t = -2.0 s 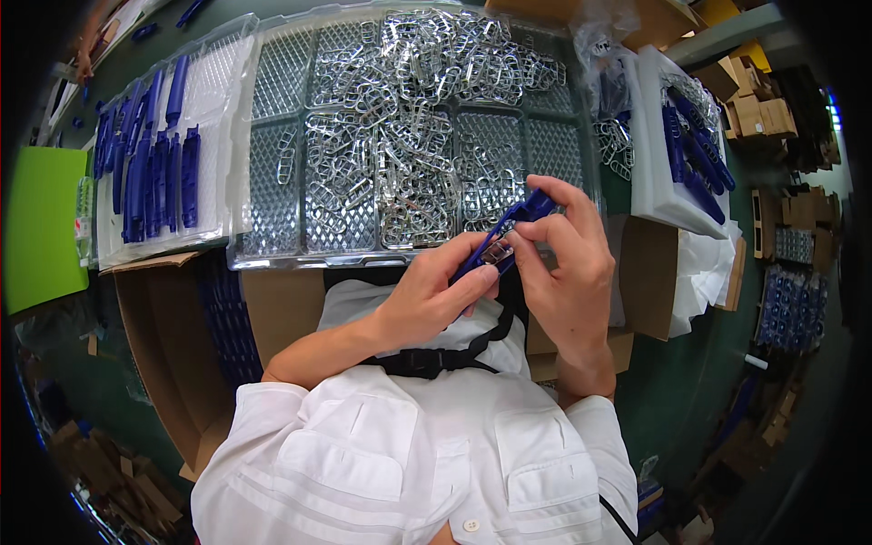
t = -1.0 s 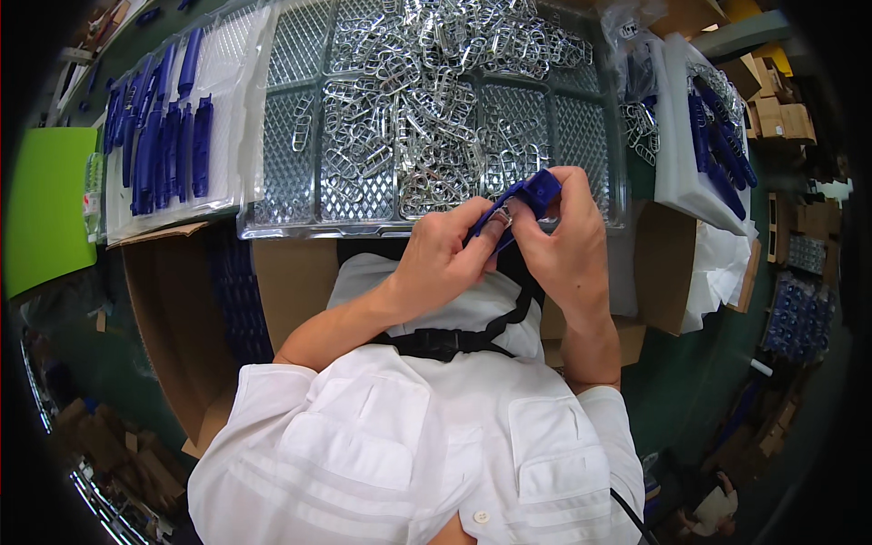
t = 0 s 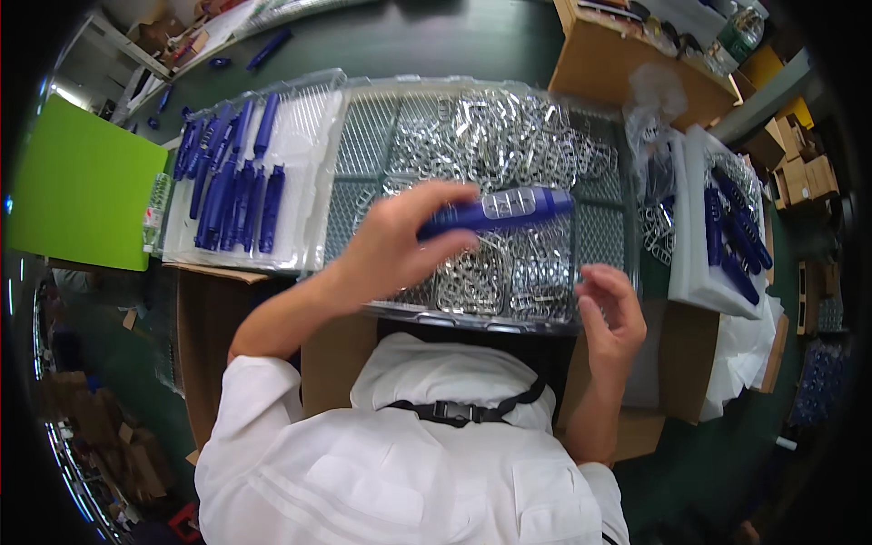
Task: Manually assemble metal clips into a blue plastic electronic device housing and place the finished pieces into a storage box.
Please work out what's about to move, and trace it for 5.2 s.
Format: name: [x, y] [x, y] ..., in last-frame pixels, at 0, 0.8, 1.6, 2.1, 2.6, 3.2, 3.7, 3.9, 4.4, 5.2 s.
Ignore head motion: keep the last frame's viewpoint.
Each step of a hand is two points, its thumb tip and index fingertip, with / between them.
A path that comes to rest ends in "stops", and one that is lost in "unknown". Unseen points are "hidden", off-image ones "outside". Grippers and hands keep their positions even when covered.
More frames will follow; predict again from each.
blue plastic housing: [496, 211] hidden [336, 60] stops
blue plastic housing: hidden hidden hidden hidden [250, 335] [536, 336] [543, 334] [536, 323] [532, 320] [550, 335]
silver metal clip: hidden hidden [594, 264] [594, 271] [566, 285] [564, 336] [543, 335] [532, 330] [525, 329] [563, 336]
left hand: [469, 236]/[473, 186] [162, 267]/[174, 259] [321, 304]/[316, 299] [309, 302]/[305, 303] [241, 339]/[255, 317] [513, 321]/[551, 322] [518, 357]/[547, 321] [519, 350]/[540, 322] [522, 327]/[524, 335] [523, 364]/[542, 313]
right hand: [584, 298]/[591, 276] [564, 246]/[555, 226] [607, 260]/[605, 251] [601, 267]/[599, 259] [581, 275]/[581, 265] [589, 322]/[598, 314] [568, 327]/[576, 324] [551, 320]/[561, 317] [536, 313]/[557, 291] [587, 331]/[606, 305]

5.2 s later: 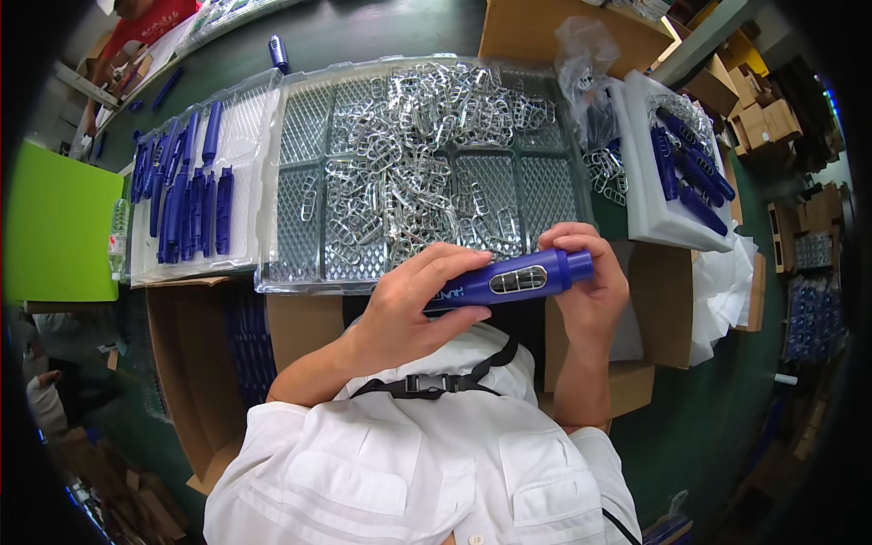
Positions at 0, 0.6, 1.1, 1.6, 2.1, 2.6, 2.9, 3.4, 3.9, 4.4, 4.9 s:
blue plastic housing: [504, 281] [517, 279] [514, 275] [522, 274] [526, 284] [528, 274] [503, 267] [509, 253] [396, 239] [369, 246] [402, 254]
silver metal clip: [518, 279] [528, 275] [518, 285] [523, 283] [526, 295] [511, 272] [501, 259] [531, 261] [671, 107] hidden hidden
left hand: [482, 315]/[489, 256] [492, 314]/[494, 269] [501, 304]/[498, 275] [507, 296]/[505, 297] [511, 307]/[510, 305] [506, 288]/[515, 283] [486, 265]/[496, 289] [486, 232]/[521, 262] [377, 250]/[403, 230] [340, 253]/[381, 237] [369, 245]/[419, 240]
right hand: [544, 273]/[556, 241] [543, 258]/[549, 236] [522, 285]/[532, 243] [516, 284]/[533, 256] [519, 300]/[529, 259] [522, 281]/[528, 250] [516, 283]/[503, 251] [541, 254]/[526, 232] [667, 110]/[675, 103] [506, 216]/[502, 201] [487, 208]/[481, 186]

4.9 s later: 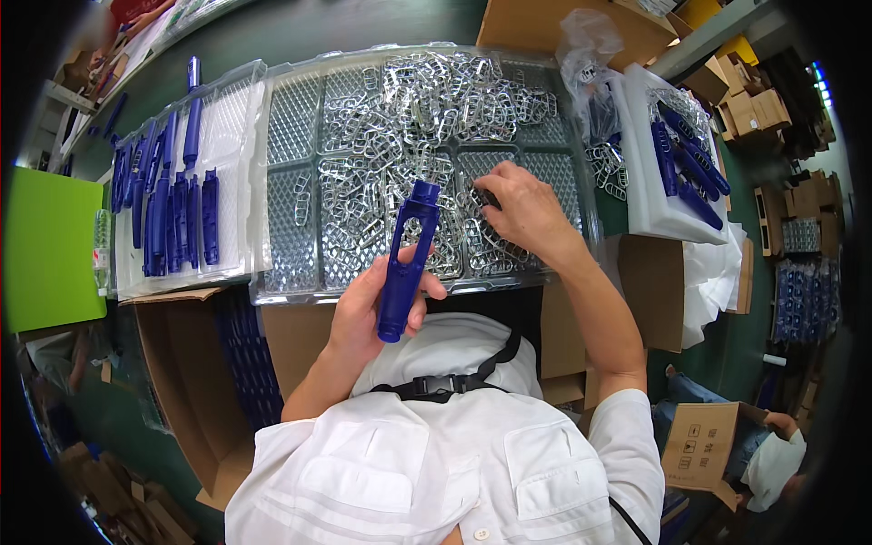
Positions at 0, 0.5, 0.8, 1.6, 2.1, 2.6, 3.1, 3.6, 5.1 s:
blue plastic housing: [407, 260] [407, 261] [421, 260] [489, 266] [485, 270] [482, 277] [481, 276] [500, 295] hidden
silver metal clip: hidden hidden [520, 176] [499, 262] [488, 272] [482, 279] [501, 282] [520, 286] hidden
left hand: [372, 252]/[424, 244] [372, 254]/[421, 240] [391, 250]/[433, 238] [476, 292]/[492, 256] [478, 292]/[493, 263] [474, 296]/[485, 271] [480, 274]/[480, 285] [465, 320]/[471, 269] [167, 356]/[166, 346]
right hand: [490, 206]/[483, 182] [506, 195]/[496, 168] [523, 184]/[510, 162] [523, 260]/[527, 246] [513, 261]/[516, 253] [505, 253]/[530, 217] [489, 264]/[510, 239] [538, 273]/[556, 251] [523, 221]/[512, 196]

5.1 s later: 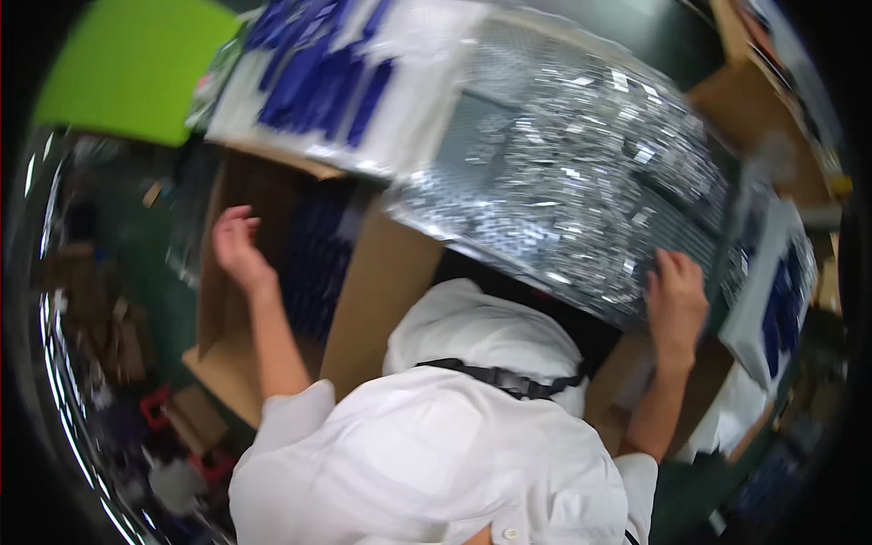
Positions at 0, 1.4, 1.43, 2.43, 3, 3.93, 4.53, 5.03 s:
blue plastic housing: hidden hidden hidden [564, 261] [629, 308] [630, 311] [623, 308] [632, 322]
silver metal clip: hidden [753, 260] [773, 257] hidden hidden hidden hidden hidden
silver metal clip: hidden hidden hidden [671, 262] [644, 314] [621, 312] [622, 305] [625, 339]
left hand: [237, 217]/[240, 207] [330, 212]/[320, 204] [328, 214]/[319, 206] [534, 242]/[577, 250] [600, 323]/[628, 297] [612, 321]/[618, 310] [613, 310]/[598, 321] [600, 334]/[623, 308]
right hand: [659, 276]/[664, 250] [758, 263]/[757, 258] [778, 260]/[777, 255] [677, 262]/[679, 246] [662, 320]/[676, 313] [645, 307]/[684, 288] [633, 302]/[658, 289] [648, 322]/[667, 297]

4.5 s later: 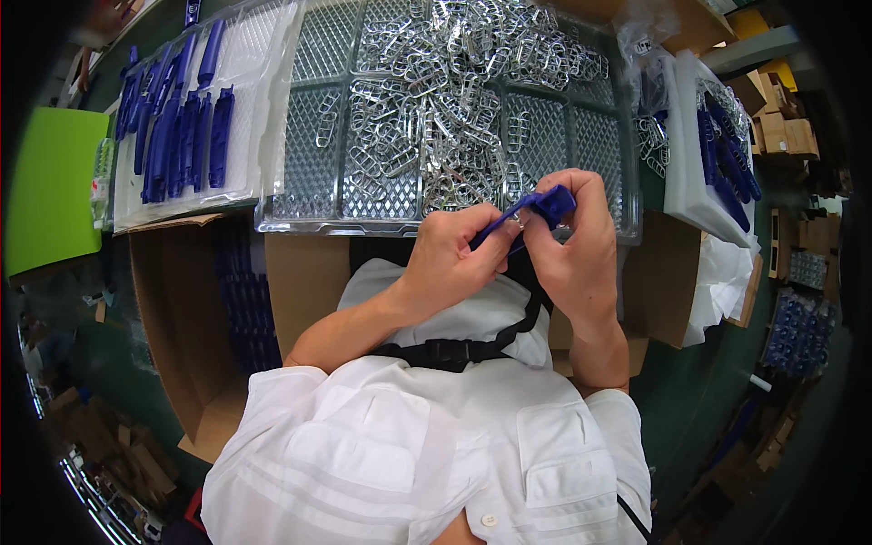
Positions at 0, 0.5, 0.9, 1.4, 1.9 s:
blue plastic housing: [522, 221] [531, 231] [531, 289] [487, 229] outside
silver metal clip: [519, 218] [533, 253] [545, 286] [497, 216] outside
left hand: [513, 228]/[504, 246] [497, 258]/[517, 221] [505, 315]/[513, 260] [455, 262]/[459, 202] outside
right hand: [528, 210]/[551, 185] [554, 224]/[561, 188] [554, 275]/[566, 232] [556, 252]/[563, 224] [555, 222]/[554, 203]

